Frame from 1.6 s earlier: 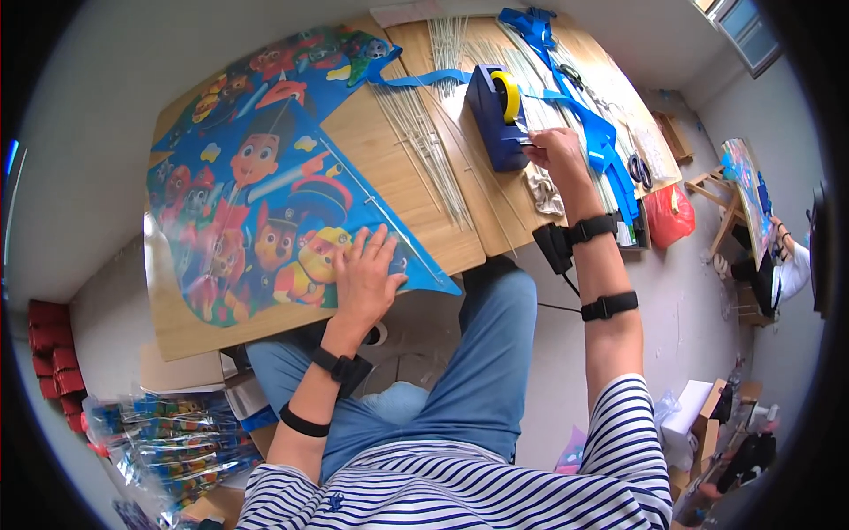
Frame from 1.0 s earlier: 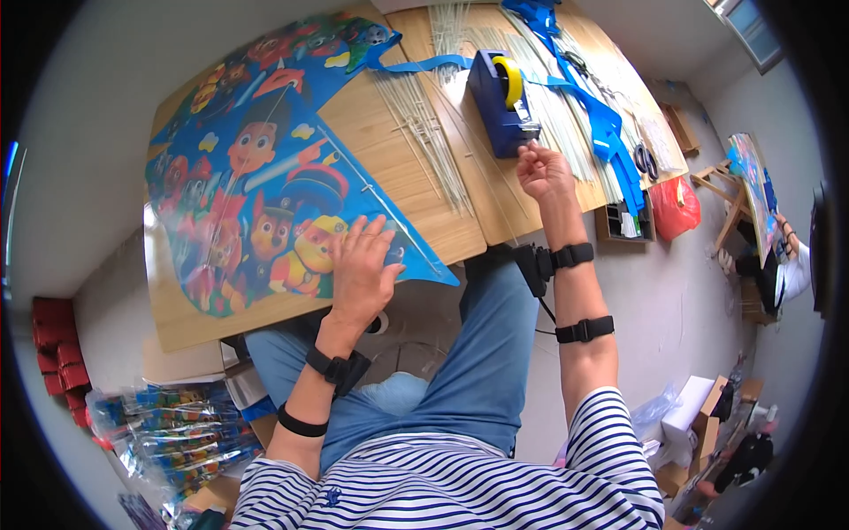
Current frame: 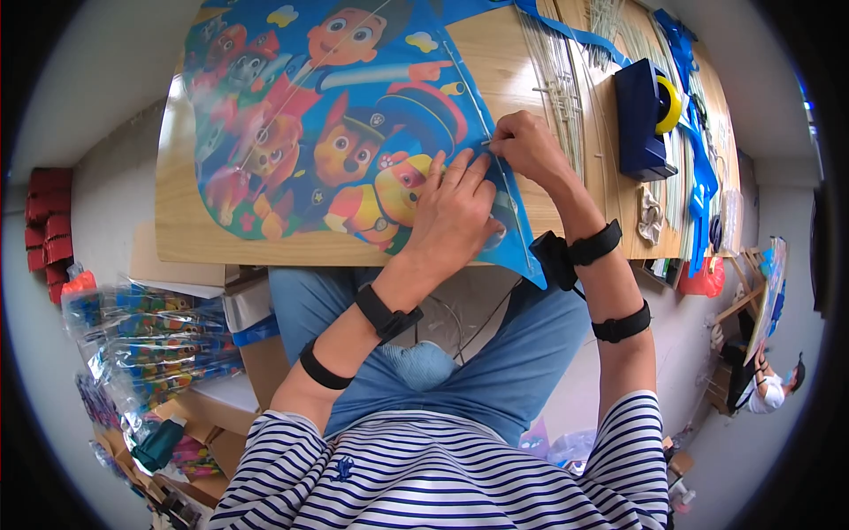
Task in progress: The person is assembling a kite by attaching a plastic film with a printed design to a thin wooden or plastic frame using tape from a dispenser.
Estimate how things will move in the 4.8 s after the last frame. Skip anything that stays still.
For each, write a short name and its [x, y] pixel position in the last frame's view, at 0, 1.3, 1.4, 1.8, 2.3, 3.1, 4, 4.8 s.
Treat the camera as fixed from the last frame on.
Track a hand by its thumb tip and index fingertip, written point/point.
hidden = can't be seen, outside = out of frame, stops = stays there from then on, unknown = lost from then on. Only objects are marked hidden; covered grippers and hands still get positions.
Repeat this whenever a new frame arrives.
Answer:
short piece of clear tape: hidden hidden hidden [661, 160] [656, 157] [654, 169] [490, 137] [484, 141]
right hand: [499, 147]/[498, 147] [500, 141]/[505, 141] [504, 145]/[508, 145] [667, 153]/[664, 157] [669, 156]/[664, 163] [657, 171]/[654, 173] [500, 135]/[503, 133] [493, 134]/[495, 134]

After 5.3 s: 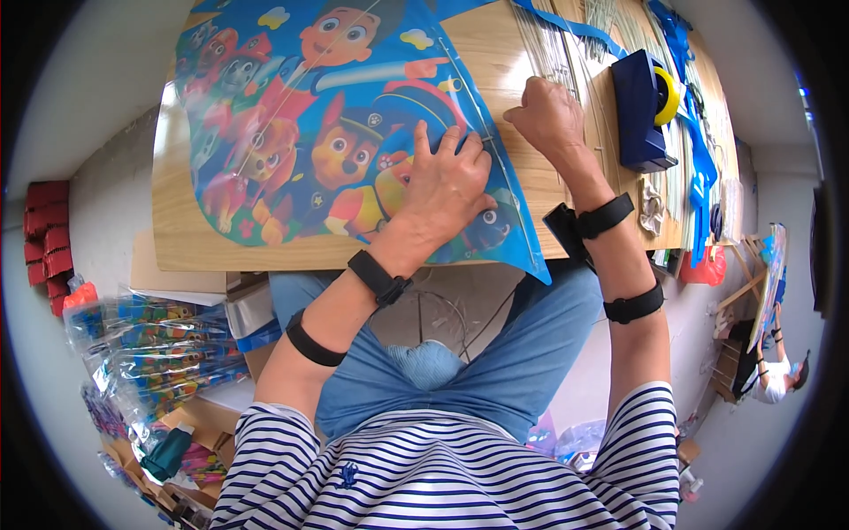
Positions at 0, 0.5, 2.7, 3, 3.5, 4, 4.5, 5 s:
blue cartoon-printed kite film: [322, 130] [322, 130] [289, 87] [317, 93] [318, 109] [337, 114] stops
thin white rod with connector: [487, 138] [487, 138] hidden [172, 119] [205, 102] [229, 64] [223, 73] hidden
left hand: [486, 203]/[477, 163] [478, 201]/[468, 161] [411, 299]/[393, 221] [475, 210]/[470, 147] [344, 109]/[345, 79] [312, 178]/[292, 131] [331, 185]/[317, 140] [326, 213]/[316, 164]
right hand: [508, 116]/[526, 113] [495, 115]/[505, 112] outside [189, 51]/[168, 33] [354, 116]/[345, 67] [450, 205]/[457, 166] [598, 181]/[599, 181] [602, 182]/[601, 173]

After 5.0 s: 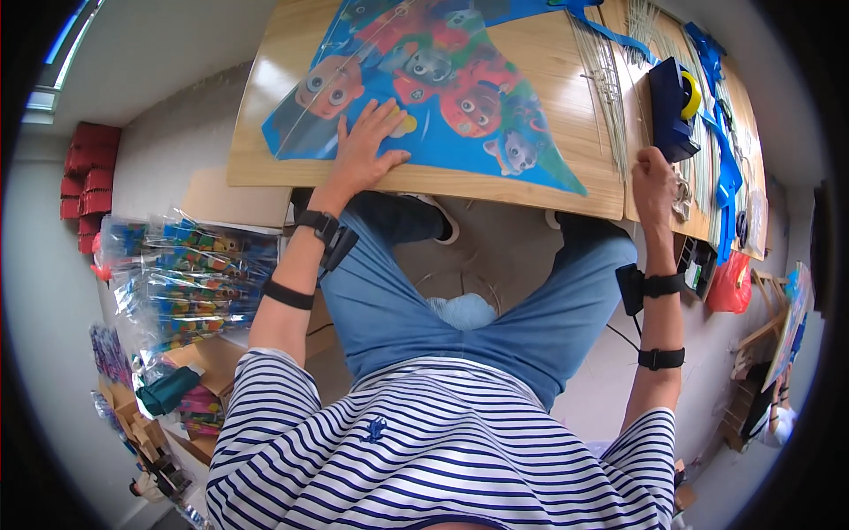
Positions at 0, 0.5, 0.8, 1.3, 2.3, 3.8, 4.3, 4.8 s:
thin white rod with connector: [637, 139] [427, 149] [440, 147] [453, 153] [461, 155] [469, 161] [459, 155] [458, 156]
left hand: [405, 157]/[404, 114] [367, 152]/[360, 137] [431, 149]/[433, 141] [448, 152]/[447, 151] [442, 155]/[456, 152] [451, 158]/[453, 155] [450, 158]/[450, 155] unknown
right hand: [640, 166]/[639, 159] [494, 169]/[489, 163] [499, 170]/[495, 164] [509, 169]/[504, 162] [517, 183]/[513, 172] [579, 186]/[580, 185] [577, 182]/[578, 181] [558, 178]/[559, 177]

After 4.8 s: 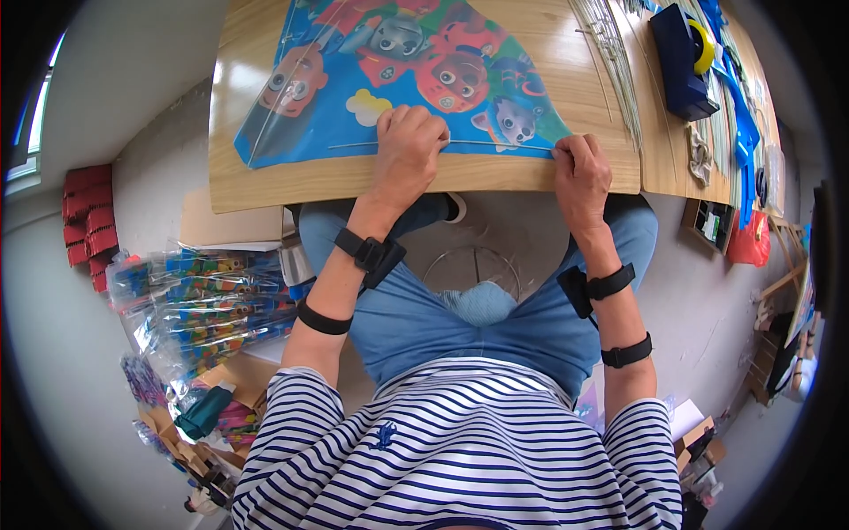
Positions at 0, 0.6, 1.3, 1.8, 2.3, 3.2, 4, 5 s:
plain thin white rod: hidden hidden hidden hidden hidden hidden [614, 68] [611, 134]
right hand: [563, 150]/[565, 150] [562, 149]/[566, 150] [564, 150]/[565, 150] [563, 149]/[566, 150] [562, 150]/[564, 151] [649, 152]/[653, 152] [623, 105]/[621, 104] [647, 254]/[638, 253]

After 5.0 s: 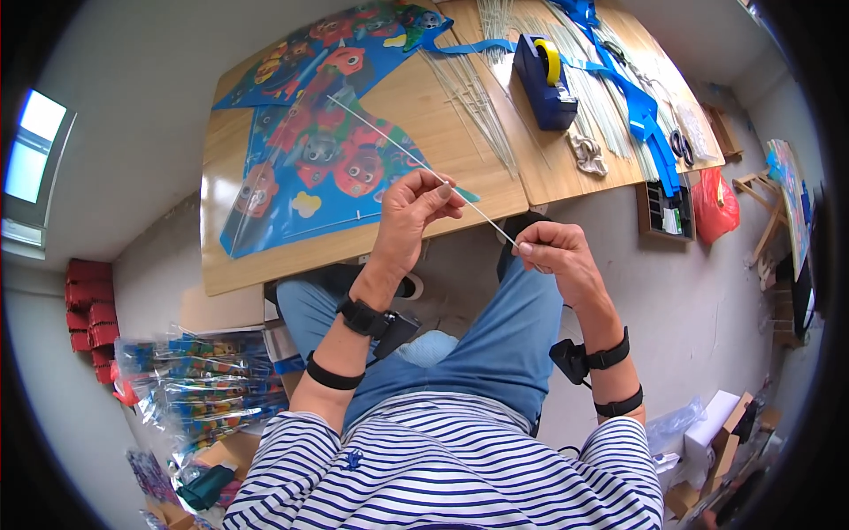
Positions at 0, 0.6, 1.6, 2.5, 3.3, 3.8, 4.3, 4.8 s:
plain thin white rod: [424, 167] [428, 201] [592, 210] [572, 193] [436, 106] [448, 102] hidden hidden
long strip of clear tape: hidden [567, 101] [602, 228] [611, 244] [589, 226] [592, 226] [585, 235] [370, 252]
left hand: [444, 184]/[450, 184] [425, 208]/[428, 216] [587, 215]/[587, 220] [555, 173]/[556, 177] [438, 110]/[435, 116] [553, 110]/[554, 114] [543, 109]/[540, 112] [212, 230]/[206, 219]
right hand: [523, 248]/[518, 252] [570, 99]/[571, 103] [627, 338]/[625, 343] [632, 350]/[631, 353] [616, 345]/[617, 346] [609, 346]/[609, 347] [604, 348]/[605, 348] [552, 282]/[555, 277]

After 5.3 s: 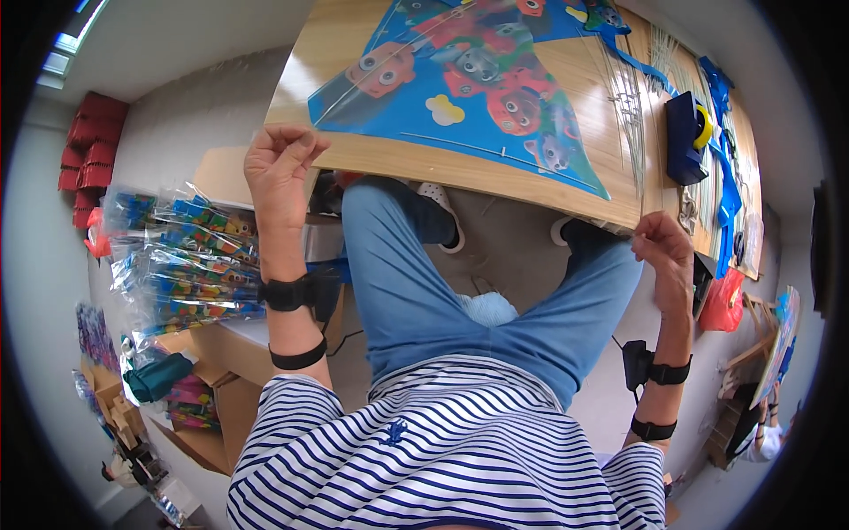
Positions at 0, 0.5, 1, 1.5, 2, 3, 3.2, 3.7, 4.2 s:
long strip of clear tape: [497, 179] [505, 167] [496, 153] [498, 157] [495, 159] [488, 169] [493, 163] stops
left hand: [308, 137]/[300, 132] [312, 121]/[308, 115] [345, 109]/[334, 93] [369, 120]/[361, 107] [376, 130]/[366, 116] unknown
right hand: [637, 242]/[638, 229] [658, 219]/[657, 208] [621, 187]/[621, 190] [615, 194]/[615, 193] stops

